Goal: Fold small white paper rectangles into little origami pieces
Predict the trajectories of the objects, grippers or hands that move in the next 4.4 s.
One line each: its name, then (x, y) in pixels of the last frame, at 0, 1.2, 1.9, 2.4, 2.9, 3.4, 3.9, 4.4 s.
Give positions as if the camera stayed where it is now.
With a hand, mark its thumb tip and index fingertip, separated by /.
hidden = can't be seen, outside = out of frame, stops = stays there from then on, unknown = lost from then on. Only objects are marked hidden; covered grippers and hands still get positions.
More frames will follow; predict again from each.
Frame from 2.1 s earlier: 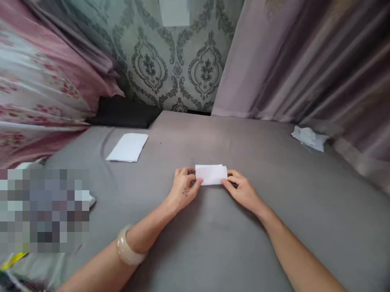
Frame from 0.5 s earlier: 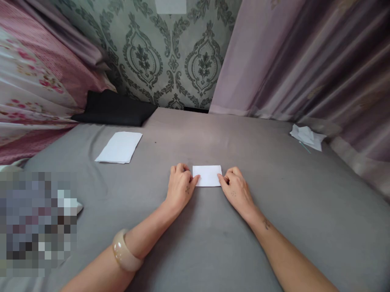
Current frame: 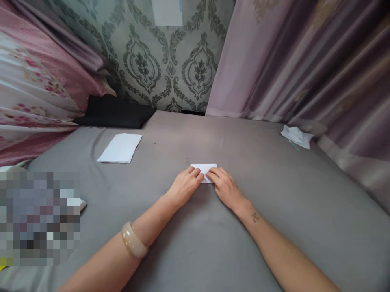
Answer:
small folded white paper: (204, 172) (206, 174) (212, 180) (212, 179) (210, 175) stops
left hand: (198, 180)/(201, 182) (187, 193)/(193, 192) (202, 187)/(209, 183) (204, 190)/(207, 189) (203, 183)/(203, 185) (205, 178)/(204, 181) (204, 174)/(201, 181) (204, 173)/(200, 181)
right hand: (216, 180)/(204, 178) (214, 170)/(215, 170) (216, 190)/(217, 199) (215, 200)/(211, 184) (219, 180)/(217, 185) (219, 175)/(218, 183) (219, 173)/(219, 179) (218, 173)/(220, 180)

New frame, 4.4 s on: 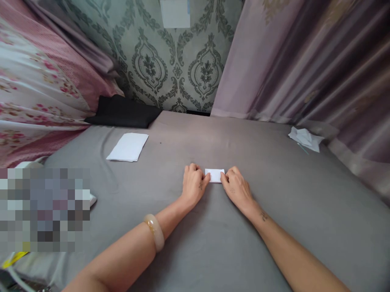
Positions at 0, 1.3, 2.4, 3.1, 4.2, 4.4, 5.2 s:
small folded white paper: (214, 175) (216, 176) (215, 177) (214, 175) (219, 177) (217, 174) (209, 182)
left hand: (209, 174)/(205, 181) (209, 174)/(208, 173) (204, 192)/(209, 185) (206, 177)/(205, 177) (210, 184)/(213, 182) (208, 182)/(210, 181) (204, 187)/(210, 186)
right hand: (222, 174)/(225, 180) (223, 174)/(228, 179) (210, 194)/(214, 180) (216, 191)/(216, 180) (228, 185)/(222, 171) (225, 184)/(218, 177) (218, 192)/(209, 188)

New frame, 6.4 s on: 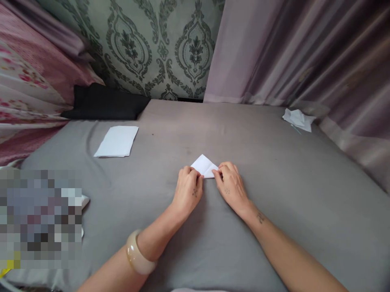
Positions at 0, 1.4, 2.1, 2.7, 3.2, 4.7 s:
small folded white paper: (204, 167) (205, 166) (207, 166) (204, 167) (211, 167) (214, 167)
left hand: (201, 176)/(201, 179) (200, 175)/(210, 172) (201, 176)/(207, 170) (197, 167)/(196, 167) (211, 178)/(198, 160) (210, 171)/(206, 171)
right hand: (214, 171)/(216, 175) (213, 171)/(217, 174) (204, 188)/(207, 176) (210, 179)/(209, 175) (219, 174)/(213, 176) (231, 186)/(214, 180)

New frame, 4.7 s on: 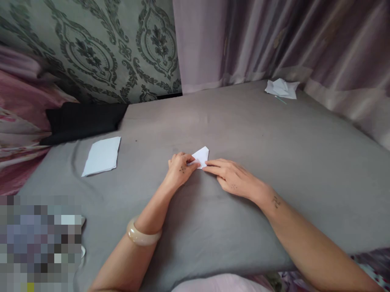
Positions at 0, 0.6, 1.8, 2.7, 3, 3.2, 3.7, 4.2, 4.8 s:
left hand: (198, 163)/(196, 164) (197, 163)/(193, 164) (197, 161)/(192, 163) (193, 156)/(187, 159) (177, 153)/(178, 154) (202, 177)/(200, 167) (191, 163)/(186, 158) (193, 163)/(192, 155) (196, 164)/(195, 156)
right hand: (220, 173)/(202, 172) (220, 176)/(203, 170) (207, 172)/(200, 173) (201, 168)/(198, 169) (202, 168)/(199, 171) (201, 169)/(199, 170) (201, 168)/(199, 171) (201, 162)/(196, 152) (203, 164)/(197, 152)

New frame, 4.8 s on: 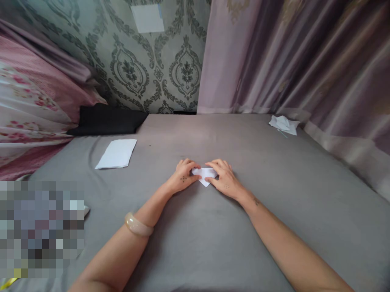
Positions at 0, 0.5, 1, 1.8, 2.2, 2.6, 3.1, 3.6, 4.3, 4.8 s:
left hand: (201, 176)/(201, 169) (201, 177)/(202, 167) (201, 176)/(203, 170) (201, 173)/(202, 175) (199, 176)/(201, 178) (195, 184)/(198, 185) (196, 190)/(197, 189) (199, 172)/(196, 167) (198, 171)/(198, 172) (200, 172)/(201, 172)
right hand: (207, 178)/(204, 165) (207, 178)/(204, 165) (208, 176)/(207, 170) (215, 174)/(210, 177) (215, 178)/(210, 178) (219, 182)/(211, 179) (210, 182)/(209, 174) (213, 172)/(212, 168) (214, 174)/(209, 163) (220, 172)/(214, 173)

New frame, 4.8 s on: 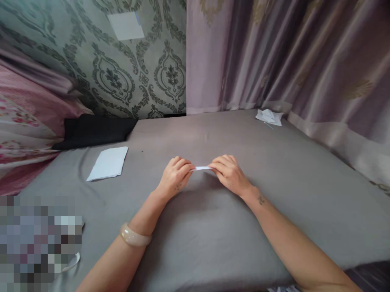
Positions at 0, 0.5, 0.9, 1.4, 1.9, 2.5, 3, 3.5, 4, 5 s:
left hand: (194, 170)/(195, 170) (194, 179)/(193, 181) (192, 176)/(191, 178) (190, 174)/(188, 179) (189, 174)/(187, 180) (190, 174)/(187, 178) (194, 177)/(201, 174) (194, 186)/(199, 184) (187, 187)/(195, 183) (198, 177)/(198, 179)
right hand: (213, 168)/(208, 169) (212, 176)/(208, 179) (210, 174)/(209, 178) (210, 172)/(211, 176) (209, 172)/(212, 177) (209, 173)/(212, 178) (213, 172)/(216, 175) (199, 185)/(193, 175) (202, 184)/(201, 176) (220, 164)/(215, 169)

